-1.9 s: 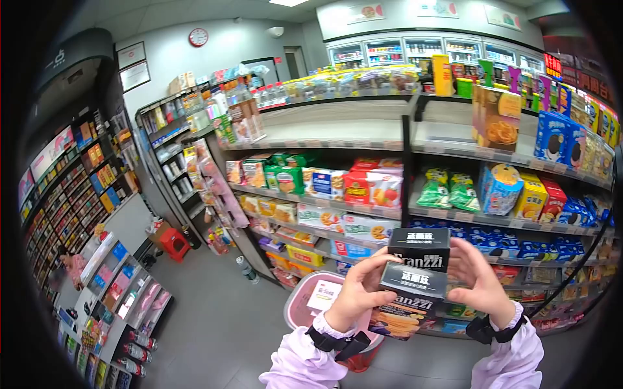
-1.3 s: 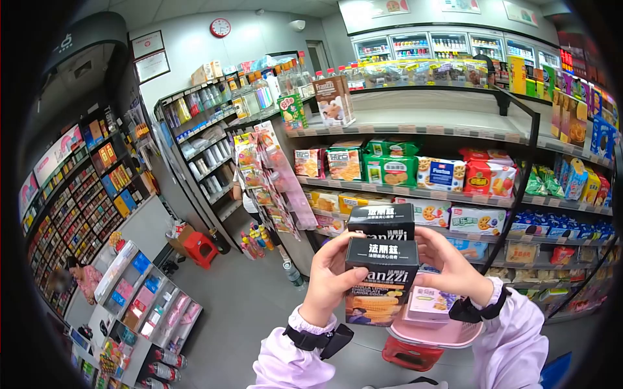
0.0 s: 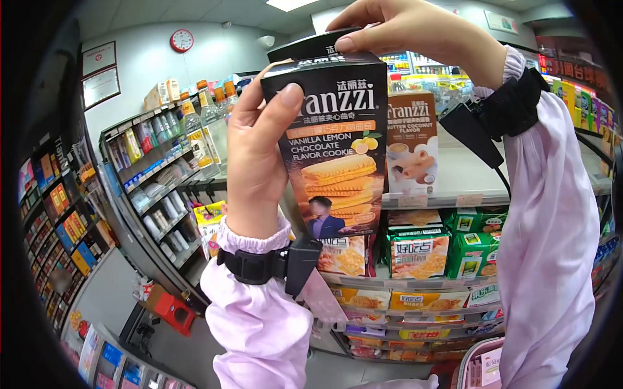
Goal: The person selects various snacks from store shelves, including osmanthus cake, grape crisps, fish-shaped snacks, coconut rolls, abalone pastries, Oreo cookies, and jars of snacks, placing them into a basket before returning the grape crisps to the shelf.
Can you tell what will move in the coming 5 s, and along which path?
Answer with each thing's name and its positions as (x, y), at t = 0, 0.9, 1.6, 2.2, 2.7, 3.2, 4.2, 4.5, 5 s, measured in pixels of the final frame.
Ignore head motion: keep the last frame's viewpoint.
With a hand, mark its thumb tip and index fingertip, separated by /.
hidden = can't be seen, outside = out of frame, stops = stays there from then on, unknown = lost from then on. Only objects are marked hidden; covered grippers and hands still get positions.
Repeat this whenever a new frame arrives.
black Franzzi cookie box: (331, 151) (327, 141) (355, 138) (354, 144) stops
black Franzzi cookie box: (311, 49) (355, 87) (346, 82) (349, 89) hidden hidden (365, 87) (367, 93) (371, 102)
left hand: (293, 90)/(297, 66) (297, 97)/(302, 89) (336, 108)/(327, 92) (331, 108)/(317, 99) (351, 111)/(343, 89) (358, 113)/(346, 92) (368, 115)/(360, 96) (362, 112)/(357, 89) (338, 64)/(350, 86)
right hand: (344, 47)/(339, 36) (348, 53)/(349, 45) (358, 81)/(356, 67) (366, 95)/(362, 85) (369, 95)/(366, 90) (371, 93)/(366, 89) (380, 95)/(383, 79) (361, 99)/(376, 85) (354, 97)/(365, 91)

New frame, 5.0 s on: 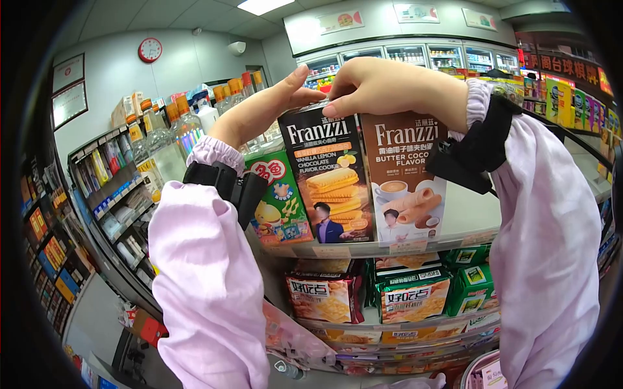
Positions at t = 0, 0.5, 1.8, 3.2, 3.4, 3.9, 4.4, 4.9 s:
black Franzzi cookie box: (350, 120) (354, 132) (348, 124) (331, 101) (331, 101) hidden hidden hidden
brown Franzzi coconut roll box: (406, 177) (406, 177) (406, 177) (406, 177) (406, 177) (400, 172) (397, 175) (393, 176)
left hand: (301, 67)/(321, 96) (305, 62)/(325, 96) (313, 109)/(322, 101) (284, 90)/(289, 74) (342, 55)/(338, 44) (428, 146)/(397, 120) (433, 152)/(392, 115) (480, 347)/(498, 331)
right hand: (326, 115)/(342, 104) (333, 106)/(343, 81) (366, 77)/(361, 91) (420, 103)/(402, 68) (457, 165)/(439, 114) (424, 205)/(415, 180) (415, 219)/(414, 183) (471, 374)/(482, 341)

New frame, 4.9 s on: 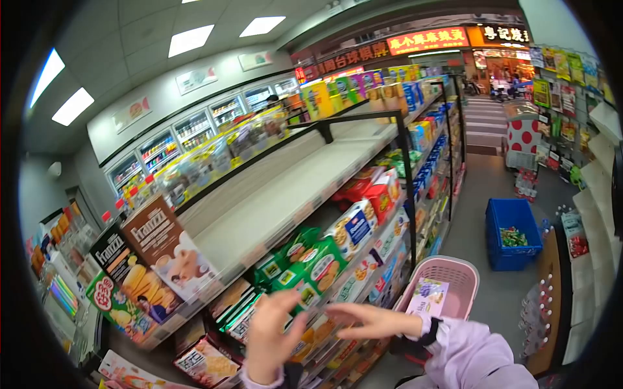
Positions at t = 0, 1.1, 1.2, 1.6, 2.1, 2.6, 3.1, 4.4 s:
pair of brown and yellow abalone pastry boxes: (391, 99) (391, 99) (391, 99) (391, 99) (391, 99) (394, 102) (398, 93) (469, 184)
left hand: (303, 317)/(298, 299) (494, 246)/(490, 243) (487, 234)/(484, 233) (463, 190)/(460, 189) (440, 147)/(434, 145) (403, 99)/(386, 100) (402, 94)/(391, 91) (488, 192)/(474, 191)
right hand: (340, 335)/(327, 311) (525, 247)/(519, 244) (521, 231)/(515, 230) (493, 187)/(488, 188) (457, 134)/(449, 133) (400, 100)/(391, 96) (404, 88)/(396, 87) (485, 189)/(463, 175)

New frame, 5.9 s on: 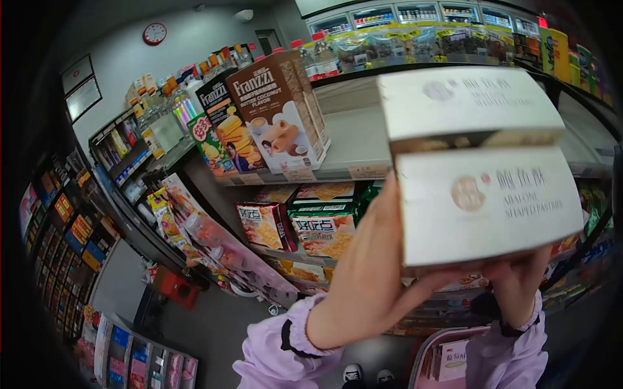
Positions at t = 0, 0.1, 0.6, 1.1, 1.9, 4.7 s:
pair of brown and yellow abalone pastry boxes: (477, 175) (468, 118) (389, 82) (388, 100) (358, 102) (344, 100)
left hand: (437, 279)/(404, 198) (437, 238)/(410, 156) (379, 98)/(357, 65) (377, 107)/(365, 90) (343, 144)/(305, 107) unknown
right hand: (486, 272)/(518, 213) (491, 218)/(525, 154) (392, 82)/(410, 63) (395, 94)/(406, 87) (365, 114)/(373, 103) unknown

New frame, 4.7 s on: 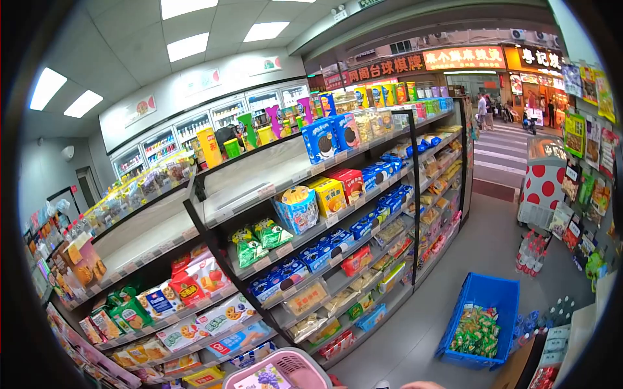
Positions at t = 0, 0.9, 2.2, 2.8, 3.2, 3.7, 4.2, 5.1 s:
blue and pink Oreo boxes: (345, 132) (345, 132) (344, 130) (355, 100) (364, 121) (339, 245) (352, 337) outside

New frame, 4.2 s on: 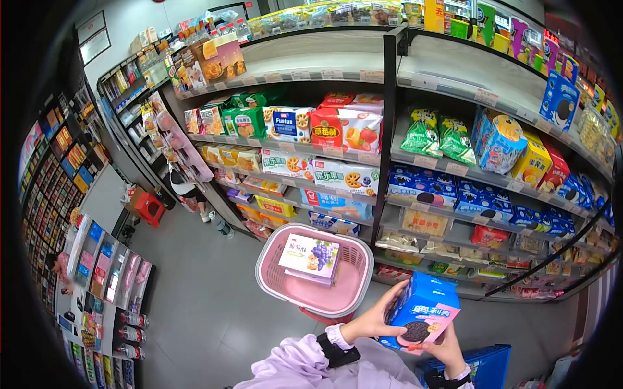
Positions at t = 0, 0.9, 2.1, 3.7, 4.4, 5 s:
blue and pink Oreo boxes: (421, 313) (217, 290) (207, 51) (263, 51) stops
left hand: (406, 330)/(406, 280) (196, 304)/(209, 270) (188, 74)/(196, 42) (253, 57)/(258, 50) (258, 295)/(275, 291) (342, 349)/(362, 340)
right hand: (421, 347)/(435, 312) (222, 317)/(243, 291) (203, 72)/(224, 32) (257, 56)/(266, 52) (290, 319)/(301, 310) outside

